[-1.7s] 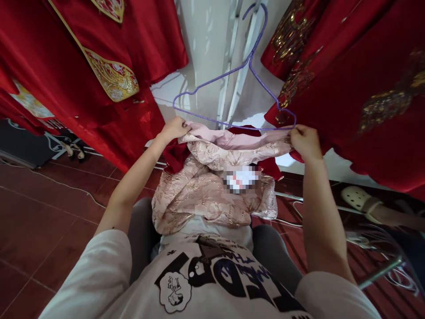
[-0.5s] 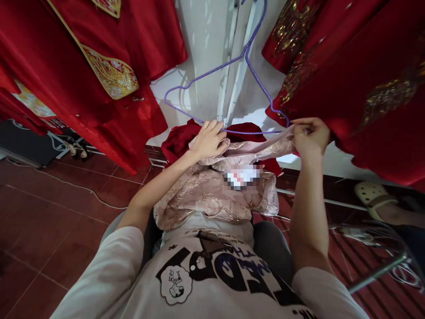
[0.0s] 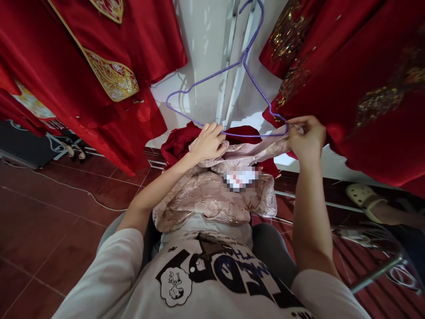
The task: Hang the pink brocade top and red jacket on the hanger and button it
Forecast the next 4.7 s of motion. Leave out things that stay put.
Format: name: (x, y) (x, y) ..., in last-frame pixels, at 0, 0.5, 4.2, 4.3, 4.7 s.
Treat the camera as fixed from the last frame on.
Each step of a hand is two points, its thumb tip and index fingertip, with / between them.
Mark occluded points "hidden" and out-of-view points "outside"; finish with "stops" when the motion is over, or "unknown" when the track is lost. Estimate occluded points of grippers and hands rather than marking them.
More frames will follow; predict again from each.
pink brocade top: (214, 186) (215, 185) (210, 176) stops
left hand: (225, 142)/(223, 142) (233, 144)/(230, 145) (177, 83)/(186, 108) unknown
right hand: (291, 130)/(288, 123) (282, 100)/(278, 93) (274, 97)/(275, 101) (274, 98)/(274, 102) (267, 100)/(270, 105)

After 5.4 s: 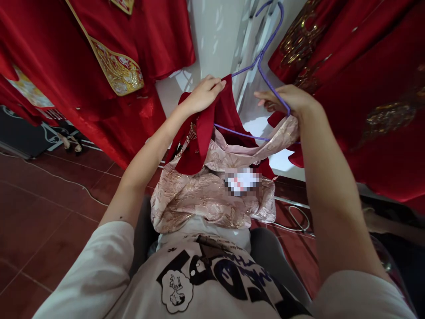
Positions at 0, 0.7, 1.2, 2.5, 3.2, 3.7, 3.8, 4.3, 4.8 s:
pink brocade top: (214, 184) (218, 189) (219, 188) (213, 201) stops
red jacket with pearl buttons: (206, 126) (205, 127) (207, 125) (239, 114) (234, 123) stops
left hand: (225, 80)/(222, 96) (221, 82)/(214, 95) (219, 82)/(212, 95) (221, 87)/(219, 98) (234, 126)/(237, 122) (223, 127)/(226, 124) (224, 128)/(227, 124) (237, 127)/(232, 129) (233, 130)/(232, 129)
right hand: (254, 92)/(257, 104) (241, 122)/(233, 131) (239, 124)/(237, 136) (273, 118)/(277, 117) (232, 119)/(235, 116) (228, 124)/(231, 113) (228, 122)/(231, 112) (234, 121)/(235, 115) (234, 128)/(238, 120)

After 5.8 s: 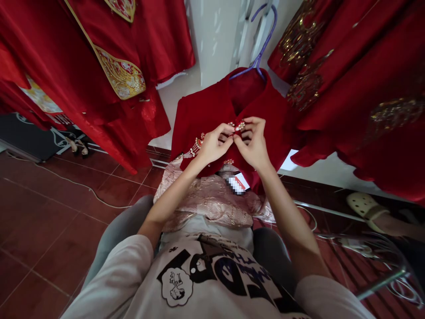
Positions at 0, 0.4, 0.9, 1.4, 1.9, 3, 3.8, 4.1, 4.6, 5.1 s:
left hand: (233, 138)/(236, 133) (237, 144)/(239, 141) (227, 148)/(223, 154) (223, 144)/(222, 151) (219, 147)/(219, 147) (211, 151)/(203, 136) (208, 140)/(205, 136) (209, 137)/(209, 137) (209, 138)/(210, 137) (209, 141)/(211, 137)
right hand: (233, 139)/(243, 123) (237, 147)/(241, 140) (231, 155)/(234, 150) (218, 160)/(226, 151) (222, 159)/(228, 152) (218, 156)/(225, 153) (224, 147)/(231, 144) (217, 137)/(222, 136) (215, 140)/(217, 140) (214, 138)/(214, 138)

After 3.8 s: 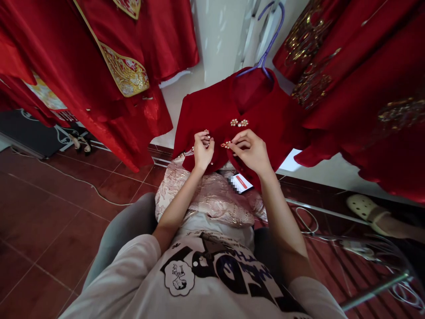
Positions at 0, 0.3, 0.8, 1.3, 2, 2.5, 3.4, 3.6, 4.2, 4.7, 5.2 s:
left hand: (211, 139)/(208, 135) (212, 136)/(212, 136) (213, 137)/(213, 136) (212, 140)/(214, 136) (214, 147)/(209, 137) (217, 169)/(220, 158) (211, 166)/(207, 160) (212, 165)/(207, 158) (213, 167)/(214, 164) stops
right hand: (227, 146)/(234, 143) (220, 136)/(226, 135) (218, 139)/(220, 139) (217, 137)/(217, 137) (217, 147)/(219, 142) (227, 167)/(224, 161) (223, 170)/(223, 168) (221, 171)/(222, 168) (218, 163)/(219, 163) stops

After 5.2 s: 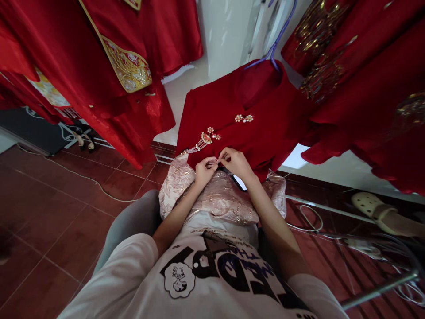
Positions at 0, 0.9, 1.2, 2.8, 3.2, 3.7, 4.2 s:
left hand: (216, 165)/(217, 159) (217, 163)/(216, 159) (212, 159)/(212, 157) (216, 132)/(220, 133) (218, 135)/(219, 132) (232, 129)/(233, 132) (244, 120)/(244, 117)
right hand: (221, 160)/(220, 160) (221, 159)/(219, 158) (226, 154)/(227, 153) (231, 169)/(231, 165) (231, 168)/(232, 165) (240, 165)/(242, 163) (256, 160)/(258, 156)

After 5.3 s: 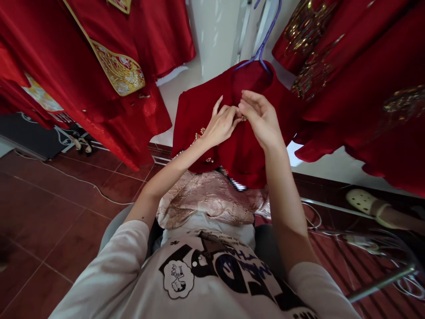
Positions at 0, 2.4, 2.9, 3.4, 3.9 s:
pink brocade top: (211, 197) (217, 180) (219, 186) (220, 189) (220, 189)
red jacket with pearl buttons: (236, 124) (182, 147) stops
left hand: (242, 117)/(237, 115) (195, 129)/(193, 132) (236, 135)/(235, 136) (228, 143)/(230, 143) (230, 142)/(230, 143)
right hand: (238, 108)/(237, 92) (301, 137)/(294, 134) (305, 134)/(301, 130) (314, 134)/(312, 129) (317, 132)/(315, 125)

